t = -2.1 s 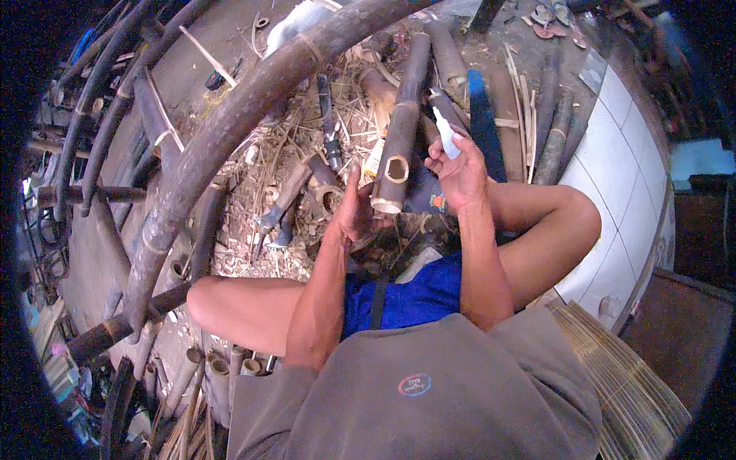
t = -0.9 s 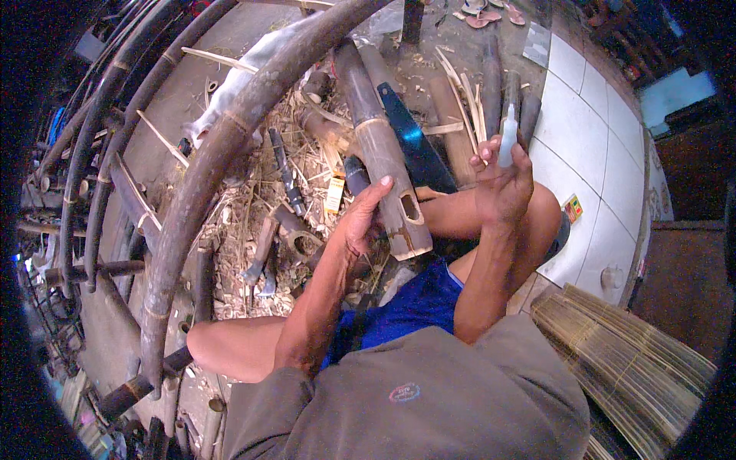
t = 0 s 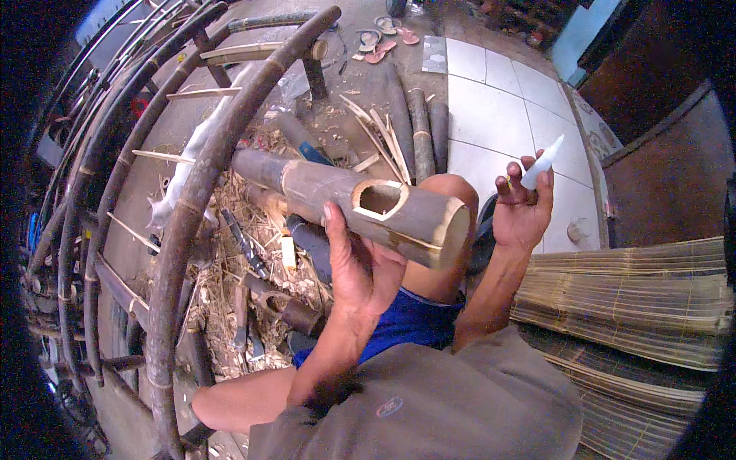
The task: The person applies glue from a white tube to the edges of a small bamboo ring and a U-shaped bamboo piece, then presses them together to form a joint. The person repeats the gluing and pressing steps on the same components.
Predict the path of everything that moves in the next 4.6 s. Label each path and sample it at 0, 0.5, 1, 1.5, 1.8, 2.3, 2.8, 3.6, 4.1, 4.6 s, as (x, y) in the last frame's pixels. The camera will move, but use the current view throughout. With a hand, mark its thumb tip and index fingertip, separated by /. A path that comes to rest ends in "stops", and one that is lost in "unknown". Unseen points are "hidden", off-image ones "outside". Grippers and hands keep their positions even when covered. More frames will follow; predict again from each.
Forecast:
brown bamboo tube with oval hole: (333, 195) (290, 246) (227, 306) (233, 324) (240, 310) (260, 286) (275, 294) (255, 288) stops
small white glue bottle: (541, 164) (449, 146) (282, 171) (226, 207) (239, 202) (270, 195) (278, 246) (267, 245) stops
left hand: (321, 207)/(370, 181) (304, 240)/(323, 203) (243, 292)/(244, 260) (242, 310)/(255, 280) (265, 307)/(229, 298) (275, 303)/(245, 283) (288, 310)/(261, 293) (268, 294)/(247, 291) (263, 291)/(240, 287) (267, 290)/(247, 287)
right hand: (546, 175)/(537, 151) (451, 156)/(447, 131) (284, 176)/(282, 159) (228, 213)/(225, 198) (241, 207)/(237, 197) (271, 199)/(271, 188) (278, 247)/(276, 244) (265, 246)/(264, 243) stops

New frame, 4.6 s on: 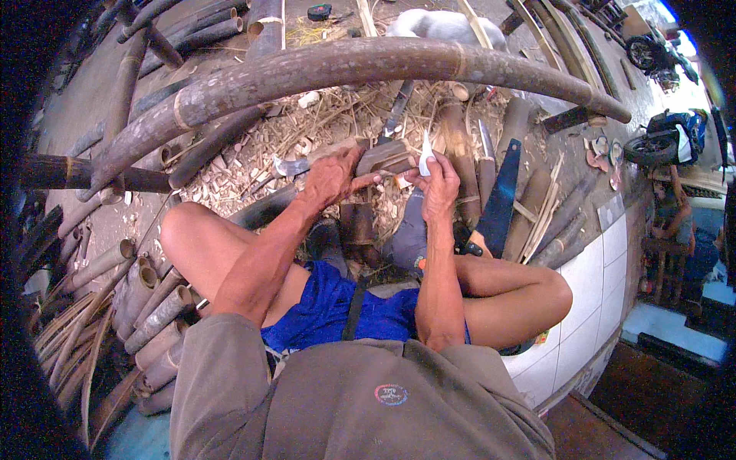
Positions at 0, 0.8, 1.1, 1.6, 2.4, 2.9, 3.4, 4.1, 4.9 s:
brown bamboo tube with oval hole: (370, 162) (375, 171) stops
small white glue bottle: (427, 156) (426, 165) (423, 168) (407, 180) (403, 180) (414, 174) (418, 173) (403, 179) (427, 174)
left hand: (380, 180)/(360, 149) (382, 182)/(364, 163) (383, 180)/(362, 165) (380, 181)/(358, 168) stops
right hand: (430, 159)/(425, 151) (430, 167)/(425, 160) (426, 173)/(425, 167) (405, 185)/(407, 180) (400, 180)/(404, 175) (410, 176)/(418, 176) (412, 173)/(421, 171) (396, 178)/(402, 175) (419, 171)/(426, 173)

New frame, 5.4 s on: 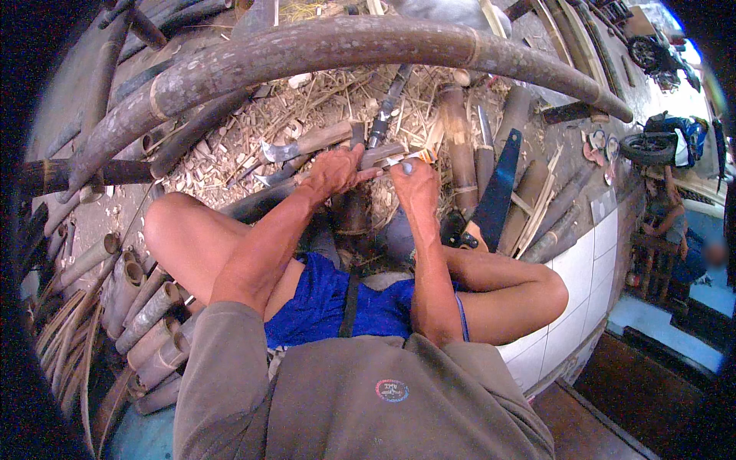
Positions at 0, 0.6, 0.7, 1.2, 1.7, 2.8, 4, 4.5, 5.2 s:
small white glue bottle: (406, 168) (430, 165) (430, 166) (429, 172) (417, 169) (441, 160) (427, 162) stops
left hand: (379, 174)/(353, 158) (382, 179)/(356, 159) (382, 180)/(357, 158) (387, 183)/(365, 154) (389, 186)/(367, 152) (384, 171)/(362, 150) (381, 164)/(364, 149) stops
right hand: (396, 164)/(404, 164) (426, 163)/(426, 163) (427, 165)/(427, 165) (424, 175)/(430, 172) (410, 174)/(421, 172) (441, 162)/(437, 150) (411, 158)/(417, 153) stops

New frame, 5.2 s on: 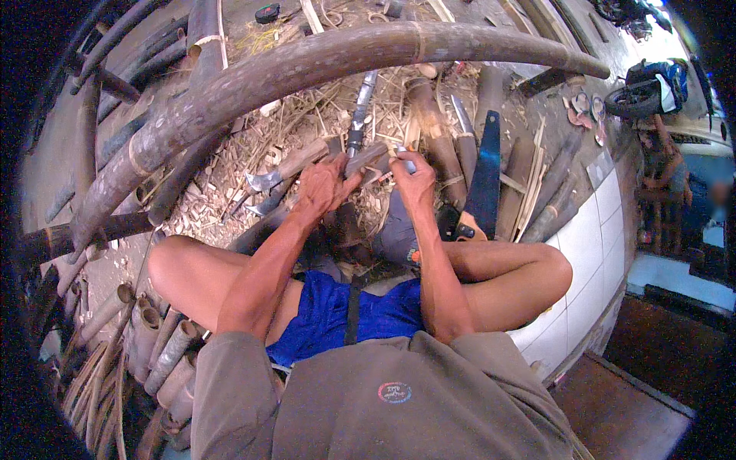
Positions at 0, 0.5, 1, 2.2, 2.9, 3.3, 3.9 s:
brown bamboo tube with oval hole: (359, 162) (356, 165) (357, 167) (331, 166) (343, 172) (354, 176) (369, 190)
small white glue bottle: (406, 162) (406, 164) (415, 162) (624, 272) hidden hidden hidden
left hand: (361, 174)/(344, 162) (359, 172)/(342, 167) (358, 173)/(342, 171) (323, 165)/(323, 165) (334, 175)/(323, 164) (349, 177)/(342, 174) (370, 192)/(354, 185)
right hand: (389, 160)/(395, 156) (390, 161)/(396, 159) (394, 161)/(404, 152) (619, 270)/(623, 269) (505, 275)/(508, 277) (516, 292)/(518, 293) (458, 175)/(459, 165)

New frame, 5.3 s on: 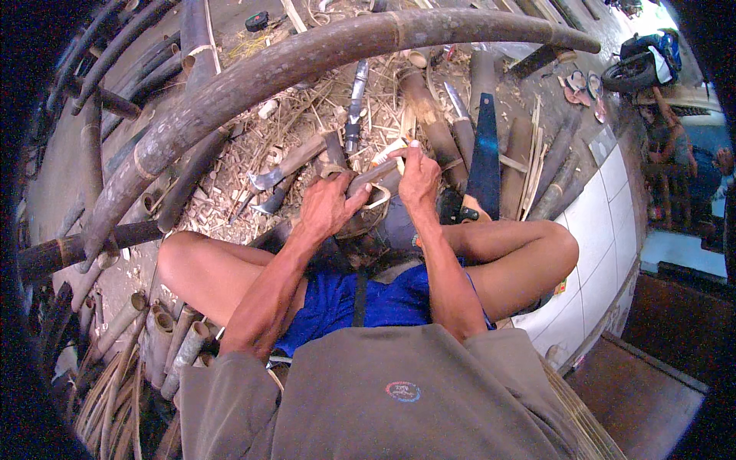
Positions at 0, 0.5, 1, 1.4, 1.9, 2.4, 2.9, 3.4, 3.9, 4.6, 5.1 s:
brown bamboo tube with oval hole: (360, 184) (357, 185) (354, 184) (353, 183) (356, 183) (355, 182) (354, 181) (352, 181) (357, 179) (356, 183) (321, 183)
left hand: (368, 190)/(350, 180) (368, 191)/(350, 176) (365, 189)/(349, 175) (364, 191)/(344, 177) (366, 191)/(348, 182) (364, 189)/(348, 179) (364, 187)/(347, 183) (363, 187)/(348, 173) (371, 191)/(349, 172) (383, 179)/(367, 170) (352, 121)/(357, 142)
right hand: (415, 140)/(392, 157) (424, 139)/(392, 151) (381, 177)/(394, 160) (381, 177)/(397, 147) (386, 175)/(400, 146) (383, 173)/(395, 146) (385, 175)/(391, 152) (387, 178)/(393, 150) (388, 177)/(393, 152) (414, 160)/(395, 147) (392, 163)/(388, 135)

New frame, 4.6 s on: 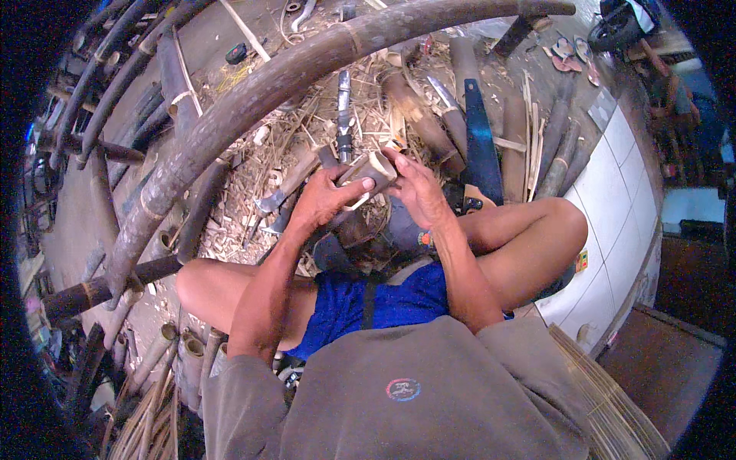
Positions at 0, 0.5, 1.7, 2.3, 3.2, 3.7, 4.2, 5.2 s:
brown bamboo tube with oval hole: (348, 193) (313, 199) (339, 215) (334, 216) (336, 220) (329, 219) stops
left hand: (371, 185)/(360, 178) (330, 135)/(344, 153) (356, 148)/(377, 160) (341, 152)/(370, 152) (350, 173)/(374, 168) (349, 166)/(362, 152) (348, 169)/(359, 147) (351, 169)/(368, 153)
right hand: (398, 161)/(382, 152) (374, 169)/(370, 142) (469, 123)/(374, 143) (470, 99)/(345, 135) (461, 118)/(359, 121) (356, 172)/(368, 155) (350, 158)/(362, 150) (357, 168)/(373, 157)

